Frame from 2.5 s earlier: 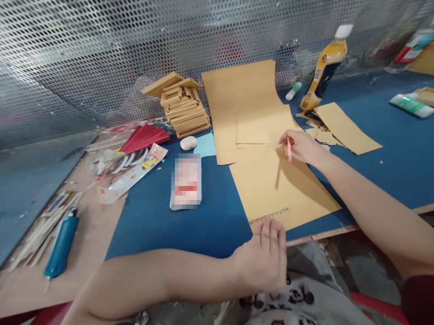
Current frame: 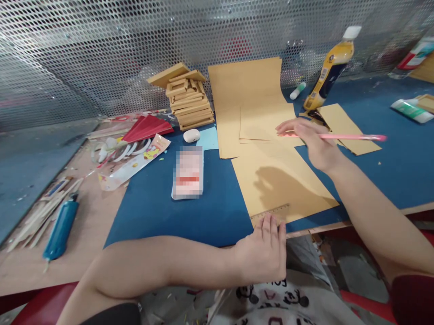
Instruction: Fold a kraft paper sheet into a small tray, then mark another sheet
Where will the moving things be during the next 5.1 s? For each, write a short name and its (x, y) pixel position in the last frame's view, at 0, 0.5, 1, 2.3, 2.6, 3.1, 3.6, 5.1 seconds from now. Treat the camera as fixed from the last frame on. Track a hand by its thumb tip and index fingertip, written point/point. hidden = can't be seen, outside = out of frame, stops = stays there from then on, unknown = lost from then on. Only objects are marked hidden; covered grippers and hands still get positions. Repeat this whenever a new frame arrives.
pink pencil: (336, 136) (337, 172) (338, 214) (285, 193) (285, 192) (289, 191) (287, 191) (289, 187)
clear triangular ruler: (271, 215) (270, 214) (265, 216) (257, 221) stops

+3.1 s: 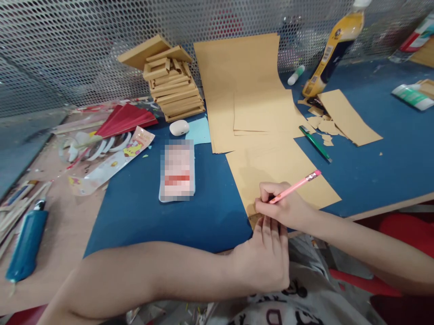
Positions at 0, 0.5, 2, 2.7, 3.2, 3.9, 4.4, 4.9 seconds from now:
pink pencil: (292, 189) (289, 189) (291, 185) (293, 183) (292, 182) (329, 175) (356, 166) (350, 161)
clear triangular ruler: (256, 219) (256, 220) (257, 219) (258, 219) (257, 219) (250, 200) (245, 186) (235, 173)
left hand: (283, 251)/(287, 226) (282, 251)/(287, 227) (283, 251)/(286, 226) (283, 252)/(287, 226) (282, 250)/(287, 225) (256, 193)/(267, 184) (239, 164)/(241, 166) (240, 173)/(238, 163)
right hand: (259, 206)/(272, 206) (259, 207)/(271, 206) (262, 204)/(274, 203) (267, 200)/(278, 199) (266, 200)/(278, 201) (280, 180)/(297, 189) (313, 154)/(313, 172) (314, 151)/(308, 167)

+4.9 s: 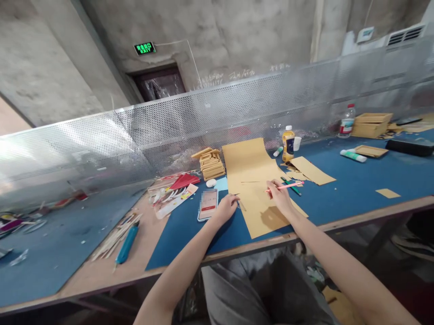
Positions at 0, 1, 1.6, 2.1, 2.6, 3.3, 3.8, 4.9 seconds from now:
pink pencil: (285, 186) (290, 176) (292, 185) hidden hidden (253, 197) stops
clear triangular ruler: (239, 203) (240, 207) (236, 207) (238, 214) stops
left hand: (242, 202)/(241, 197) (235, 208)/(242, 206) (234, 203)/(239, 201) (236, 219)/(240, 215) (232, 211)/(239, 211) (229, 213)/(238, 212) (229, 214)/(239, 211) (228, 216)/(239, 213)
right hand: (268, 182)/(271, 192) (277, 179)/(276, 177) (278, 191)/(279, 189) unknown

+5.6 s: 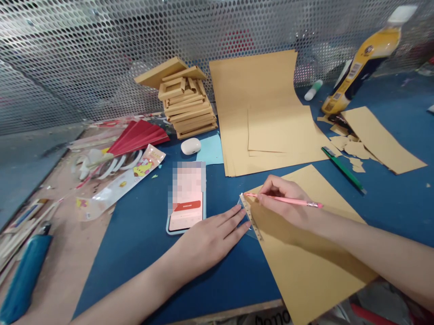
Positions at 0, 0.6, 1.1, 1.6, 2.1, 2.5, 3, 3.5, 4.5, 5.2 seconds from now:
pink pencil: (285, 200) (286, 201) (295, 211) (307, 220) (313, 200) (298, 198) (284, 191) (273, 162) (295, 189) (295, 190)
clear triangular ruler: (249, 219) (249, 219) (249, 220) (249, 219) (250, 223) (256, 256) (261, 265) (256, 254) (258, 231) (257, 229)
flat kraft paper sheet: (308, 237) (308, 237) (308, 237) (308, 237) (308, 237) (309, 239) (306, 238) (296, 202) (300, 206) (300, 206)
left hand: (232, 233)/(252, 224) (232, 234)/(251, 224) (233, 235)/(252, 224) (233, 235)/(252, 225) (232, 239)/(252, 228) (240, 275)/(257, 259) (242, 274)/(256, 262) (237, 268)/(255, 253) (242, 243)/(259, 232) (241, 242)/(259, 230)
right hand: (259, 194)/(265, 200) (259, 198)/(267, 203) (266, 211)/(273, 214) (282, 230)/(287, 232) (279, 212)/(277, 213) (272, 189)/(266, 188) (279, 181)/(274, 188) (266, 156)/(264, 161) (264, 191)/(276, 194) (264, 192)/(277, 194)

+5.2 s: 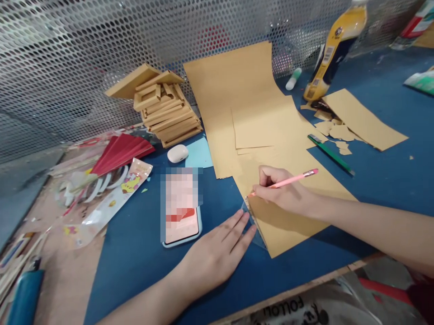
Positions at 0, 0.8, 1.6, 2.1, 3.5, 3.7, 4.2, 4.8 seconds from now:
pink pencil: (285, 182) (285, 181) (286, 181) (286, 181) (282, 197) (282, 197) (311, 207) (308, 212)
clear triangular ruler: (253, 227) (255, 226) (254, 226) (255, 225) (255, 226) (255, 225) (265, 258) (268, 262)
left hand: (238, 243)/(255, 228) (239, 243)/(256, 227) (241, 242)/(256, 226) (240, 242)/(256, 226) (241, 243)/(255, 227) (240, 242)/(255, 227) (255, 289)/(270, 265) (259, 294)/(275, 272)
right hand: (255, 189)/(268, 189) (255, 188)/(267, 189) (255, 189)/(266, 189) (256, 188)/(266, 190) (268, 224)/(277, 216) (267, 219)/(276, 212) (273, 223)/(285, 219) (271, 225)/(288, 224)

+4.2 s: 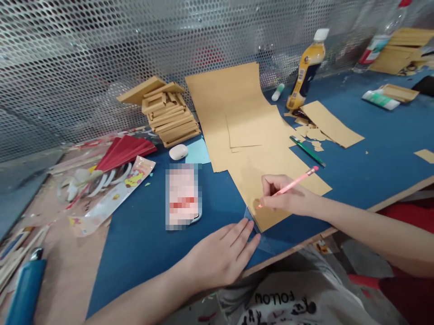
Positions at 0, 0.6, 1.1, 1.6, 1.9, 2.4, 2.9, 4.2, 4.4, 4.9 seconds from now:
pink pencil: (289, 186) (287, 191) (288, 192) (288, 192) (289, 192) (286, 192) (283, 197) (256, 152) (259, 158) (269, 171)
clear triangular ruler: (255, 231) (257, 234) (258, 233) (259, 233) (259, 233) (259, 233) (259, 233) (256, 231) (250, 219) (247, 218)
flat kraft paper sheet: (277, 184) (277, 184) (277, 184) (277, 184) (277, 184) (277, 184) (277, 184) (277, 186) (283, 195) (293, 215)
left hand: (247, 255)/(259, 236) (250, 258)/(263, 242) (251, 258)/(264, 241) (250, 257)/(264, 241) (250, 258)/(263, 242) (251, 258)/(263, 242) (251, 256)/(264, 241) (242, 240)/(258, 228) (237, 232)/(253, 217) (236, 229)/(252, 215)
right hand: (261, 202)/(270, 197) (260, 204)/(272, 202) (260, 204)/(273, 202) (260, 204)/(273, 202) (260, 204)/(273, 202) (262, 212)/(276, 208) (263, 218)/(276, 212) (252, 145)/(254, 152) (252, 151)/(251, 153) (253, 163)/(252, 163)

